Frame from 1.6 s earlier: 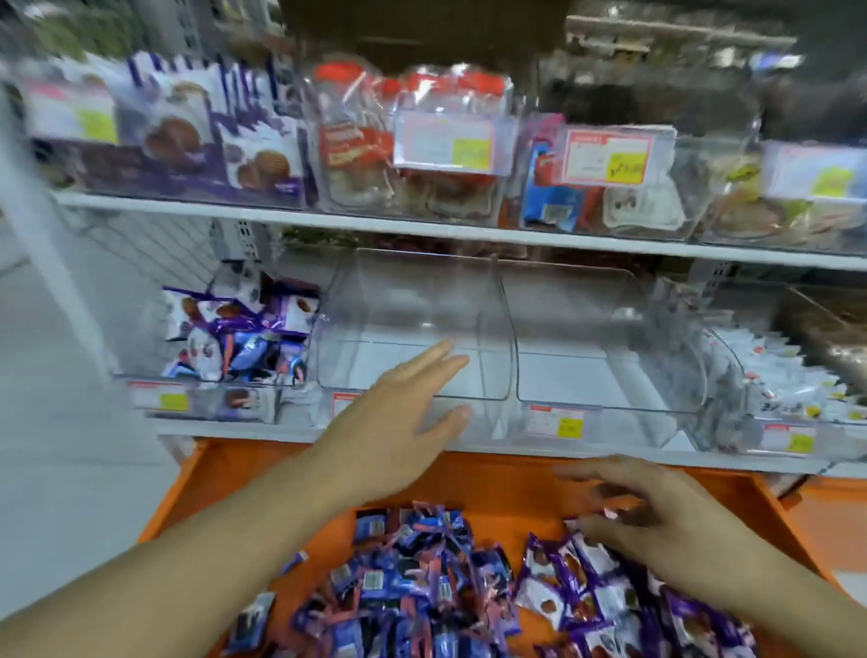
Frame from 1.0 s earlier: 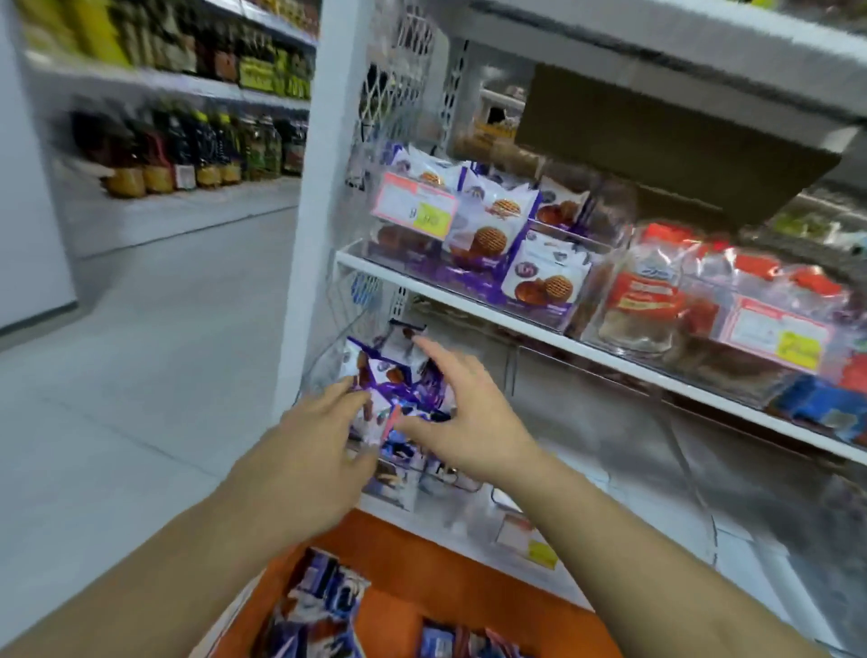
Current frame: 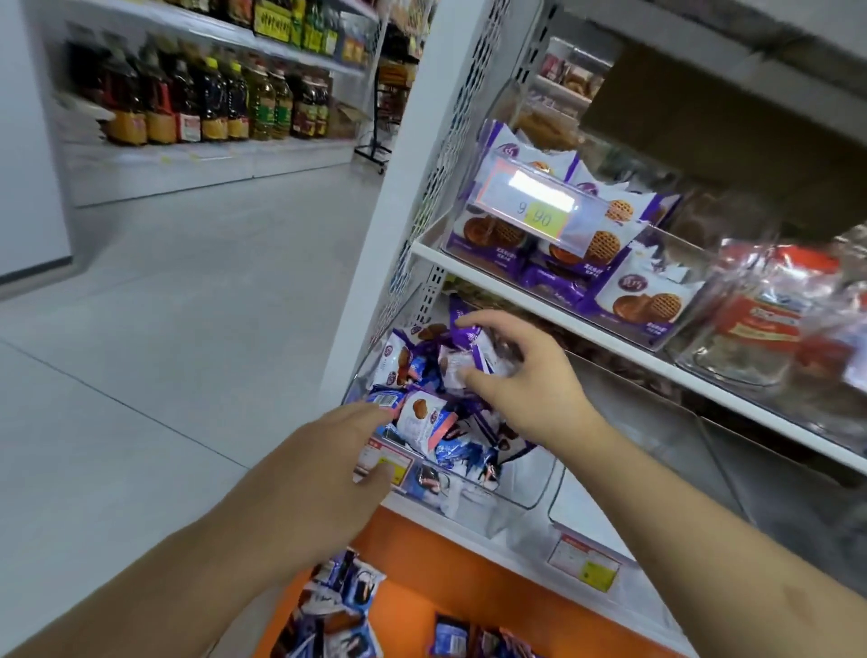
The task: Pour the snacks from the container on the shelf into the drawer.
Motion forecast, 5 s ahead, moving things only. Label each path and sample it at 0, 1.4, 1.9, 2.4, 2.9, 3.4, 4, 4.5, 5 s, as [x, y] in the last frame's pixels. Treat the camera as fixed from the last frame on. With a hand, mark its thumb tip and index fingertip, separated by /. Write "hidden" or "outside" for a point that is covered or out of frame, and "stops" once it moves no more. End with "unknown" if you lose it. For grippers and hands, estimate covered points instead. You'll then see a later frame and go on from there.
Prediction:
purple and white cookie packet: [467, 364] outside hidden hidden hidden hidden hidden hidden hidden
purple and white cookie packet: [393, 360] [393, 360] [393, 360] [393, 360] [424, 371] [510, 512] outside outside hidden
right hand: [464, 370]/[457, 324] outside [594, 565]/[590, 503] [388, 413]/[392, 329] [441, 381]/[452, 372] [563, 563]/[579, 514] outside outside outside

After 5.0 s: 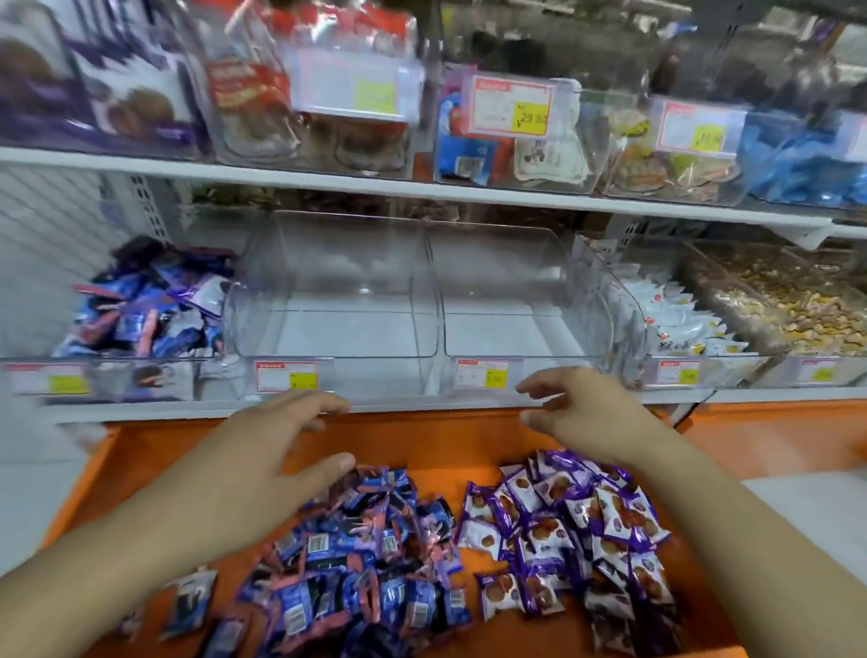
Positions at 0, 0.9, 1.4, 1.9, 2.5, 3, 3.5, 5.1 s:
blue and pink snack packet: hidden hidden hidden hidden [5, 364] [225, 489] hidden hidden
purple and white cookie packet: hidden hidden hidden [121, 235] [52, 327] [324, 458] [405, 467] hidden
right hand: [522, 411]/[515, 381] [39, 295]/[95, 227] [88, 300]/[97, 255] [111, 262]/[98, 230] [65, 379]/[47, 328] [312, 492]/[316, 450] [400, 485]/[399, 454] [90, 361]/[97, 311]

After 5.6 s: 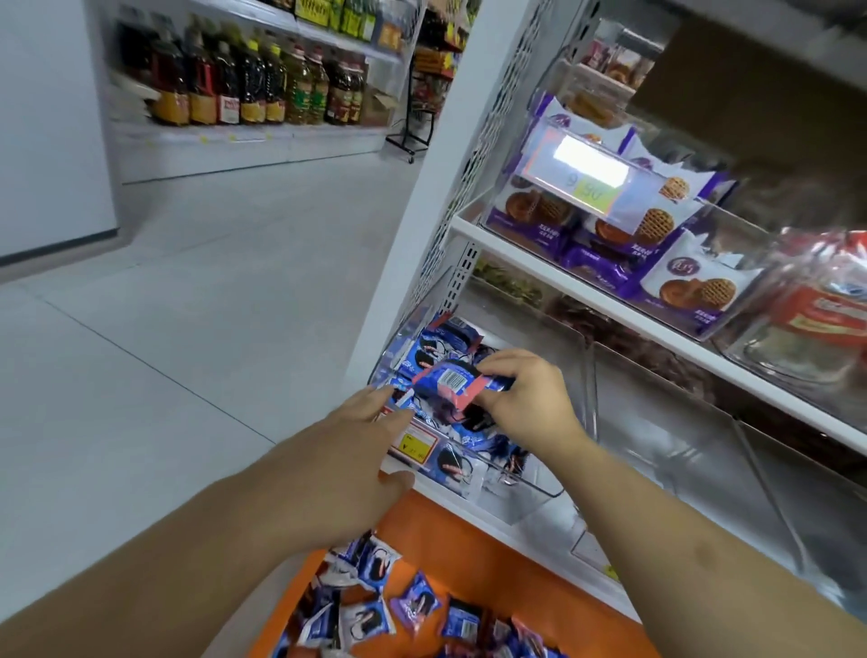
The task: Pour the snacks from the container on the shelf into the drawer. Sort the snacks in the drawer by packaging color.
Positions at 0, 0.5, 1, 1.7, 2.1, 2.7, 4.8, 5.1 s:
blue and pink snack packet: [448, 384] [490, 450] [584, 619] hidden hidden hidden hidden hidden
blue and pink snack packet: hidden [545, 433] [686, 639] hidden hidden hidden hidden hidden
left hand: [419, 466]/[417, 392] [501, 394]/[491, 406] [615, 550]/[621, 533] outside/[658, 645] outside [473, 656]/[478, 621] outside outside/[490, 648]
right hand: [474, 391]/[477, 369] [511, 448]/[514, 410] outside/[698, 600] outside outside outside outside outside

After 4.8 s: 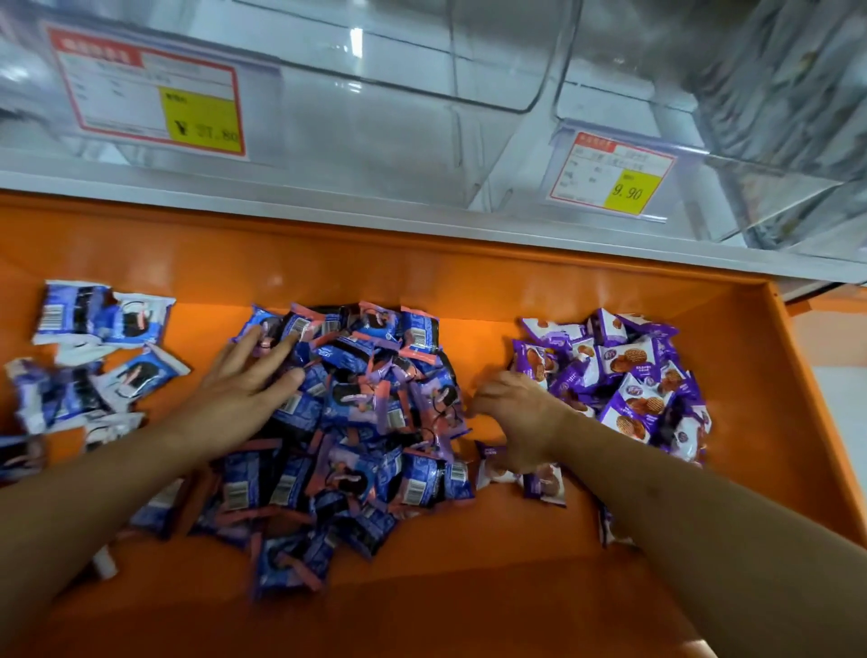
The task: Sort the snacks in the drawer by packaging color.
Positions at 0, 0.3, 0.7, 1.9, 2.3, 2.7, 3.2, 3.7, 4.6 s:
bunch of blue and pink snack packets: hidden hidden hidden hidden hidden hidden hidden outside [109, 296]
left hand: [257, 440]/[282, 378] [288, 381]/[288, 340] [275, 379]/[274, 338] [81, 445]/[111, 368] [133, 399]/[149, 343] unknown
right hand: [488, 468]/[468, 410] [488, 433]/[486, 407] [555, 360]/[574, 321] [155, 532]/[139, 474] [214, 459]/[212, 407] [321, 365]/[324, 292] unknown

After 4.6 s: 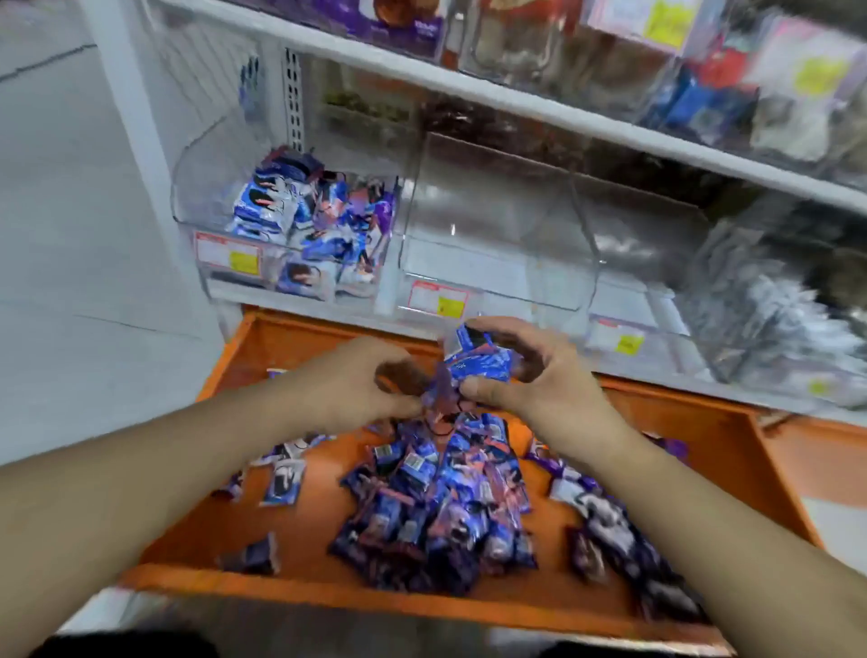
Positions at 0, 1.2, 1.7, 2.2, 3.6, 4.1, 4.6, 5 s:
purple and white cookie packet: [383, 213] [383, 213] [385, 215] [243, 228] [295, 296] [642, 416] hidden hidden
left hand: [419, 413]/[429, 394] [300, 299]/[309, 254] [269, 263]/[273, 208] [232, 233]/[232, 169] [281, 317]/[298, 239] unknown
right hand: [467, 394]/[472, 334] [394, 357]/[382, 298] [377, 232]/[373, 214] [248, 179]/[250, 161] [300, 269]/[305, 284] [628, 428]/[641, 423] [557, 321]/[555, 293] [385, 202]/[381, 160]

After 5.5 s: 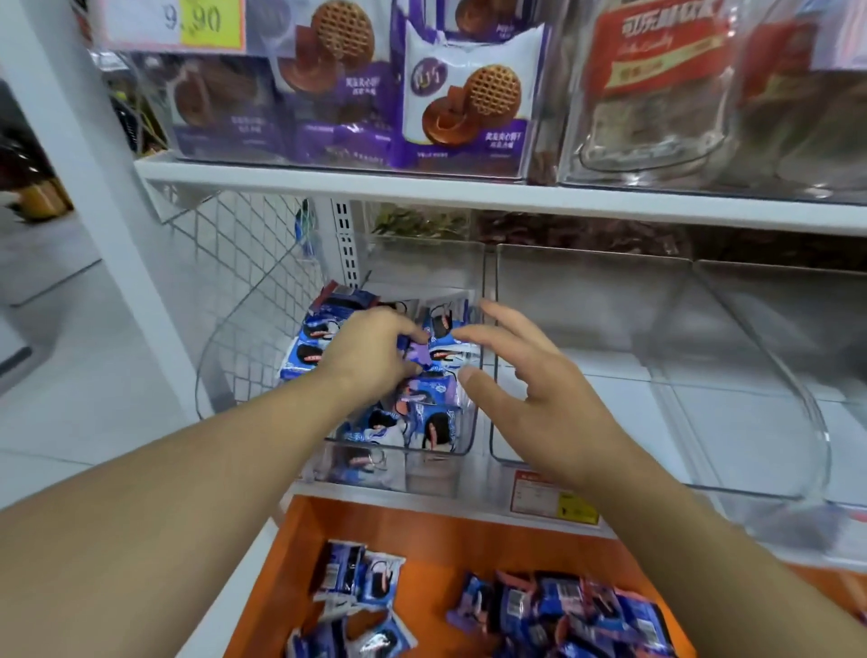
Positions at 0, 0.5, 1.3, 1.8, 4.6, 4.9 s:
handful of blue and pink snack packets: [413, 353] [417, 380] [399, 388] outside hidden hidden
blue and white snack packet: hidden hidden hidden hidden [333, 317] [407, 514]
blue and white snack packet: hidden hidden hidden hidden [305, 388] [317, 594]
left hand: [420, 367]/[425, 334] [416, 384]/[444, 371] [380, 408]/[382, 371] outside [244, 457]/[238, 363] [344, 571]/[344, 471]
right hand: [467, 371]/[452, 332] [465, 370]/[452, 330] [464, 418]/[472, 314] outside [319, 357]/[301, 293] [359, 567]/[339, 433]

